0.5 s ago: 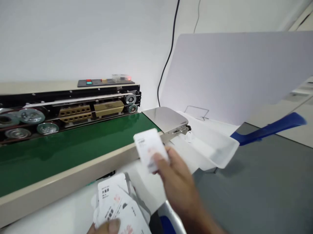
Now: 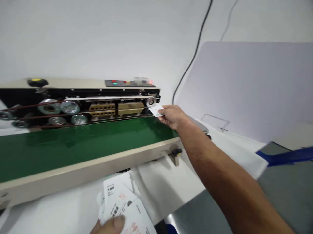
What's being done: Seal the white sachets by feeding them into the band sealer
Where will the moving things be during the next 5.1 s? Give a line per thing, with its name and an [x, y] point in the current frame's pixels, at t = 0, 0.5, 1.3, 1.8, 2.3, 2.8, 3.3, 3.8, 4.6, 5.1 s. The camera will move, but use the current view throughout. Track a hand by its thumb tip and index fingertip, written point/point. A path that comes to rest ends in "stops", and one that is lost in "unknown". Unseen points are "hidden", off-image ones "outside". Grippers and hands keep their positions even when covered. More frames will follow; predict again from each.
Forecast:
stack of white sachets: hidden [109, 203] [116, 203] [120, 207] [124, 211] [126, 209] [130, 211] [135, 214] [135, 207] [135, 204]
white sachet: [156, 110] [137, 115] [137, 115] [137, 115] [137, 115] [137, 115] [137, 115] [137, 115] hidden hidden
white sachet: hidden [127, 206] [147, 210] [177, 116] [145, 113] [35, 130] stops
white sachet: hidden hidden hidden hidden [133, 199] [154, 177] [170, 109] [150, 111] [138, 116] [138, 116]
white sachet: hidden hidden hidden hidden hidden [127, 195] [131, 194] [135, 194] [156, 161] [155, 110]
right hand: [157, 110]/[158, 109] outside/[130, 182] [154, 208]/[155, 188] [176, 116]/[182, 111] [151, 116]/[157, 110] [154, 183]/[156, 178] [168, 115]/[177, 115] [150, 108]/[152, 111] [162, 151]/[163, 153] [157, 108]/[159, 109]

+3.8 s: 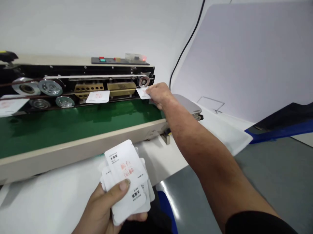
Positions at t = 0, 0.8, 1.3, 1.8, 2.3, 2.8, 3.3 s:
stack of white sachets: [126, 183] [127, 179] [127, 176] [114, 174] [121, 181] [121, 178] [121, 175]
white sachet: [143, 93] [128, 95] stops
white sachet: [126, 168] [146, 139] [148, 91] [132, 93] stops
white sachet: hidden hidden [123, 179] [110, 176] [130, 163] [183, 111] [145, 90]
right hand: [143, 89]/[145, 93] [152, 129]/[153, 131] [150, 89]/[152, 90] [120, 187]/[124, 156] [129, 170]/[133, 160] [183, 103]/[195, 94] [144, 88]/[147, 89]

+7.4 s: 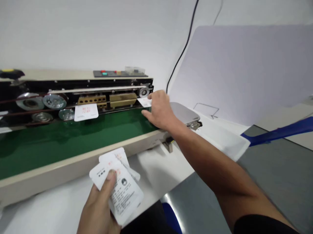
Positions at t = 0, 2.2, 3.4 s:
stack of white sachets: [117, 184] [120, 167] [128, 168]
white sachet: [145, 101] [84, 106] [84, 106]
left hand: [116, 170]/[113, 163] [119, 161]/[118, 153] [124, 164]/[118, 156]
right hand: [145, 111]/[147, 102] [147, 123]/[150, 107] [159, 102]/[156, 104]

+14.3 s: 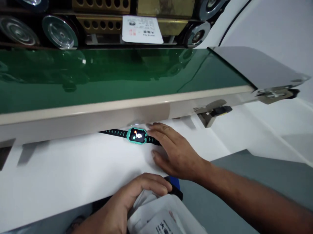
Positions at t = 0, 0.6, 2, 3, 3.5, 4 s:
stack of white sachets: [164, 216] [156, 204] [158, 206] [164, 219] [147, 212] [134, 206]
teal smartwatch with black strap: [137, 135] [137, 134] [137, 134] [148, 145] [139, 138] [133, 127]
left hand: outside/[165, 191] outside/[159, 184] [145, 220]/[154, 183] [164, 228]/[151, 173] unknown
right hand: [156, 150]/[148, 133] [139, 149]/[135, 135] [144, 148]/[143, 129] [185, 213]/[179, 178] [144, 147]/[141, 144] [141, 132]/[139, 132]

